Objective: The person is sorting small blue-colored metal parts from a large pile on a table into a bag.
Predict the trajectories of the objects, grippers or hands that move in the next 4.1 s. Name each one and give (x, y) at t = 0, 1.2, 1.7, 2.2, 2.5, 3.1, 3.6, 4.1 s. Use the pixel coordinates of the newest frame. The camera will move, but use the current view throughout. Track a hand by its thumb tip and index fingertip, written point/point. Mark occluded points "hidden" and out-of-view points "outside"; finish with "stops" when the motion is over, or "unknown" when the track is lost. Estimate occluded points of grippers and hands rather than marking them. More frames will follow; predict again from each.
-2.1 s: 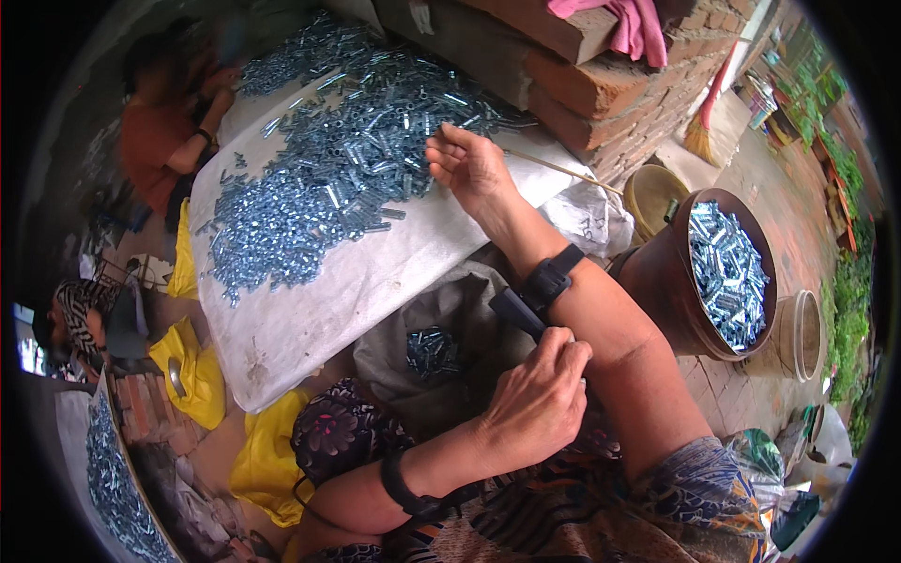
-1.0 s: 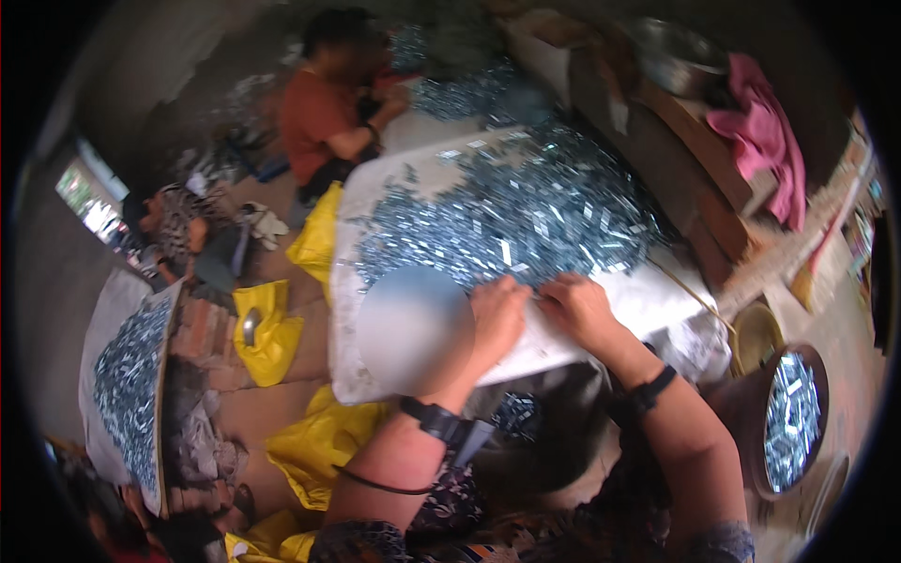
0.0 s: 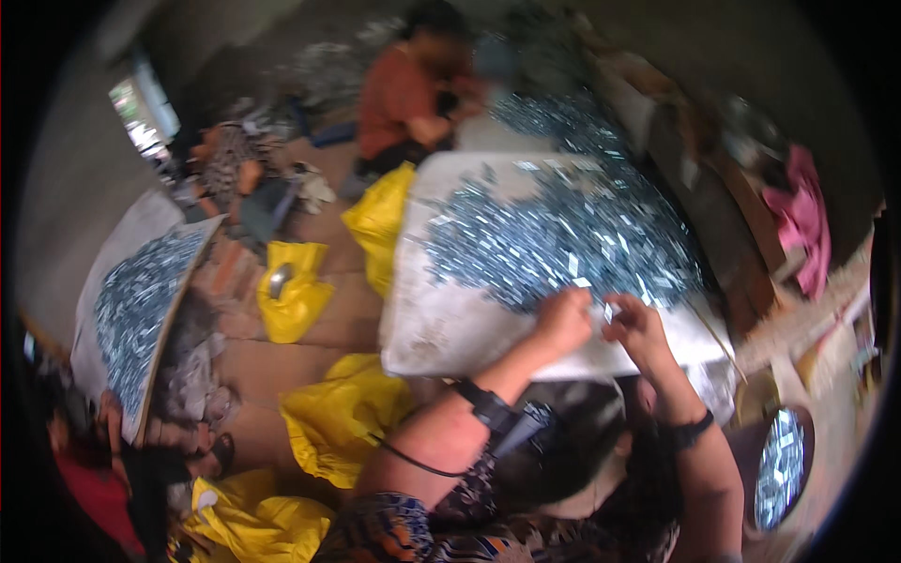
blue metal sleeve: (607, 311) (602, 314) (594, 357) hidden hidden hidden hidden hidden
blue metal sleeve: hidden hidden hidden hidden (601, 306) (591, 327) (600, 321) (586, 320)
left hand: (583, 314)/(585, 306) (593, 315)/(595, 312) (586, 362)/(595, 350) (565, 314)/(564, 308) (569, 300)/(573, 297) (567, 303)/(571, 303) (561, 306)/(561, 304) (574, 318)/(574, 309)
right hand: (607, 328)/(606, 302) (617, 315)/(619, 312) (610, 356)/(610, 350) (605, 351)/(601, 345) (607, 312)/(606, 302) (605, 337)/(599, 328) (608, 330)/(605, 321) (595, 335)/(591, 309)

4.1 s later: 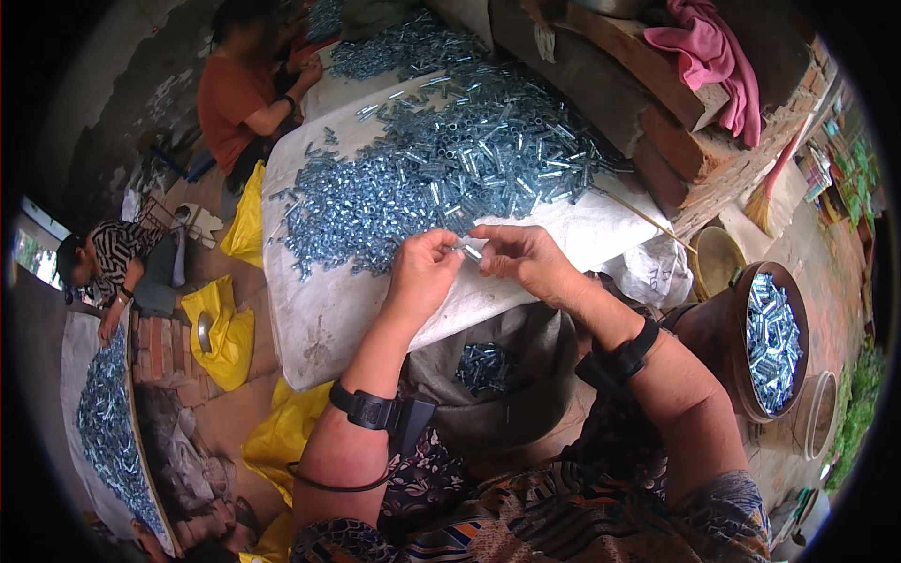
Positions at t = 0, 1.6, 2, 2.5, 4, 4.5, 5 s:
blue metal sleeve: (472, 252) (467, 257) (481, 283) hidden hidden hidden hidden
blue metal sleeve: hidden hidden hidden (481, 226) (465, 254) (465, 253) (472, 291)
left hand: (457, 256)/(454, 245) (452, 257)/(458, 248) (466, 286)/(469, 275) (422, 245)/(422, 235) (445, 255)/(449, 247) (447, 258)/(451, 250) (461, 295)/(468, 282)
right hand: (487, 267)/(471, 238) (487, 253)/(480, 245) (503, 271)/(493, 266) (487, 252)/(483, 235) (485, 257)/(478, 251) (484, 261)/(481, 253) (491, 287)/(485, 280)

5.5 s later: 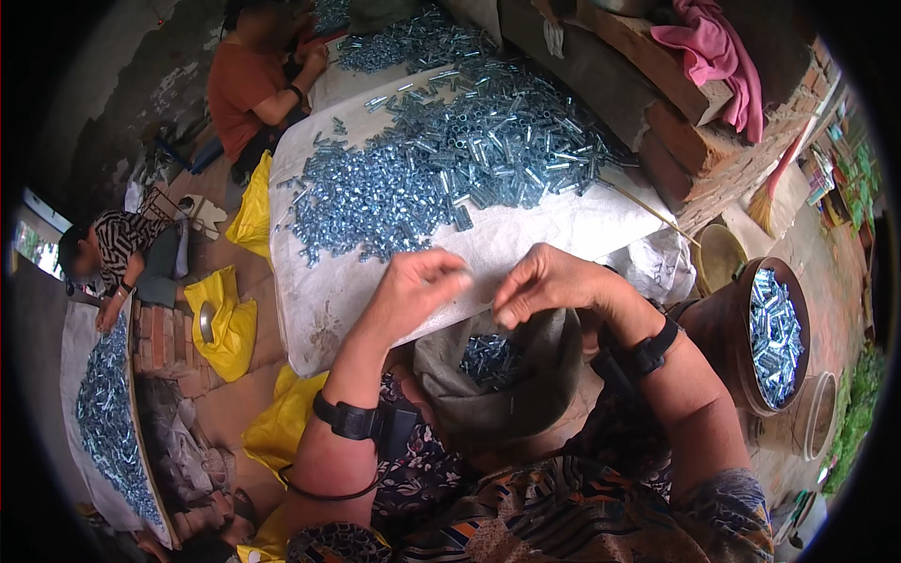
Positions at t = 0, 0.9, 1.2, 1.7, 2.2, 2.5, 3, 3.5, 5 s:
blue metal sleeve: hidden (468, 227) (488, 231) (488, 243) (474, 238) (476, 236) (479, 238) (485, 272) hidden
left hand: (463, 281)/(467, 274) (436, 234)/(439, 233) (435, 235)/(436, 233) (462, 233)/(464, 226) (458, 237)/(462, 233) (461, 236)/(464, 232) (465, 239)/(468, 235) (475, 280)/(480, 268) (435, 239)/(436, 237)
right hand: (507, 315)/(498, 309) (483, 234)/(472, 223) (492, 236)/(489, 232) (499, 249)/(495, 241) (492, 241)/(490, 235) (494, 241)/(493, 233) (498, 236)/(498, 230) (503, 267)/(498, 262) (490, 236)/(484, 231)

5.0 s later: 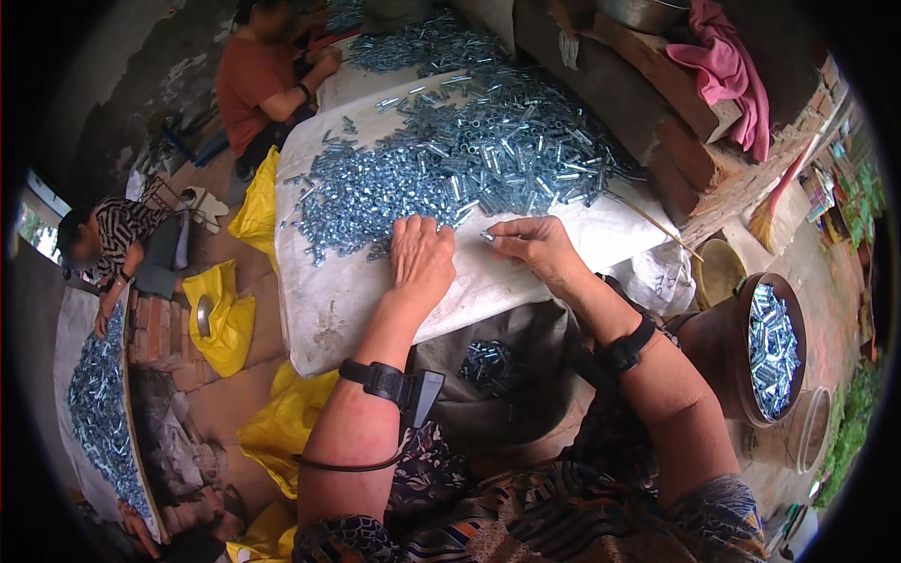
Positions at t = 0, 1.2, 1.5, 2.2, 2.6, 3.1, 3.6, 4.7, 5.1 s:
blue metal sleeve: (487, 236) (488, 246) (494, 268) hidden hidden hidden hidden hidden hidden
left hand: (441, 244)/(443, 242) (475, 245)/(479, 239) (485, 269)/(487, 256) (506, 315)/(507, 314) (504, 304)/(504, 305) (479, 268)/(480, 269) (424, 230)/(425, 222) (452, 246)/(454, 236) (480, 275)/(484, 266)
right hand: (497, 243)/(491, 238) (506, 240)/(505, 236) (509, 264)/(505, 256) (629, 222)/(624, 209) (646, 224)/(638, 213) (616, 193)/(610, 186) (593, 201)/(591, 185) (561, 216)/(555, 204) (555, 217)/(548, 210)

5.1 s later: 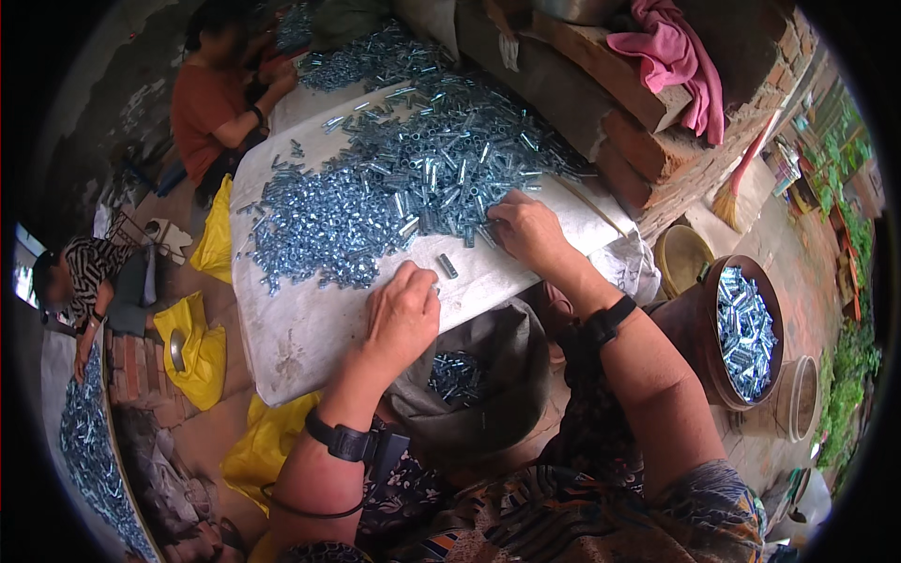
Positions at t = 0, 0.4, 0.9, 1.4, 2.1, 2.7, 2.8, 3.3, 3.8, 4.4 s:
blue metal sleeve: hidden (488, 229) (490, 226) (443, 265) (446, 267) (459, 311) (467, 335) hidden hidden hidden
blue metal sleeve: (448, 266) (448, 266) (448, 266) (448, 266) (448, 266) (448, 266) (448, 266) (464, 255) (465, 251) (456, 272)
blue metal sleeve: (434, 286) (442, 255) stops
left hand: (430, 291)/(432, 283) (427, 273)/(432, 265) (427, 263)/(427, 257) (428, 265)/(432, 262) (431, 273)/(433, 266) (449, 323)/(453, 309) (459, 346)/(464, 337) (389, 262)/(389, 256) (394, 254)/(396, 252) (424, 265)/(424, 255)
right hand: (504, 224)/(496, 217) (499, 227)/(495, 224) (495, 231)/(492, 227) (460, 267)/(457, 261) (465, 253)/(460, 250) (470, 297)/(463, 294) (476, 316)/(470, 313) (476, 264)/(475, 246) (476, 255)/(470, 239) (477, 274)/(464, 256)

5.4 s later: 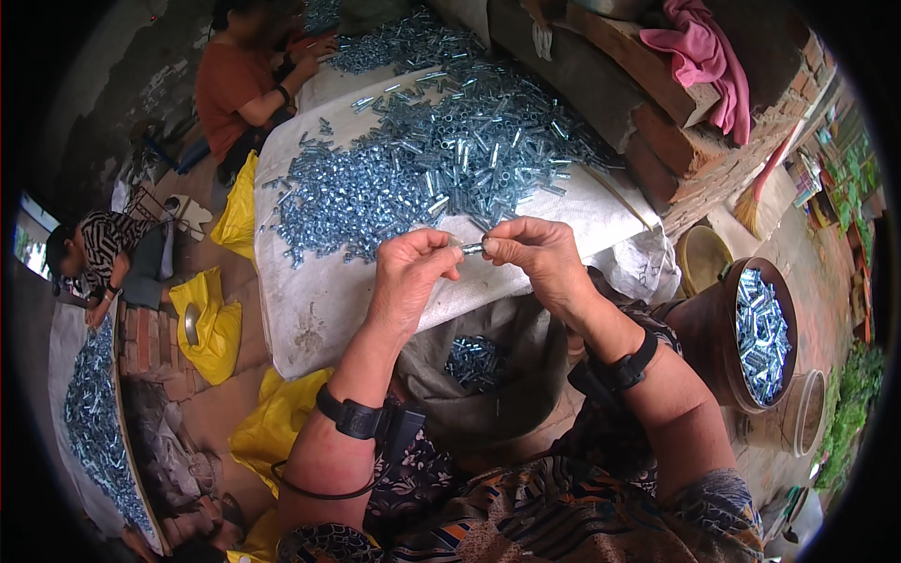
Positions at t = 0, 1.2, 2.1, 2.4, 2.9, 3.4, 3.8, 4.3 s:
blue metal sleeve: (480, 224) (480, 224) (465, 232) (465, 235) (460, 246) (446, 249) (450, 247) (456, 274)
left hand: (457, 251)/(461, 245) (412, 259)/(407, 251) (412, 249)/(416, 249) (412, 247)/(414, 247) (418, 243)/(419, 237) (436, 244)/(441, 235) (438, 246)/(444, 239) (451, 277)/(457, 263)
right hand: (492, 246)/(489, 238) (494, 259)/(490, 247) (483, 238)/(474, 232) (484, 242)/(474, 231) (478, 249)/(473, 241) (468, 254)/(465, 248) (474, 244)/(471, 240) (483, 259)/(479, 252)

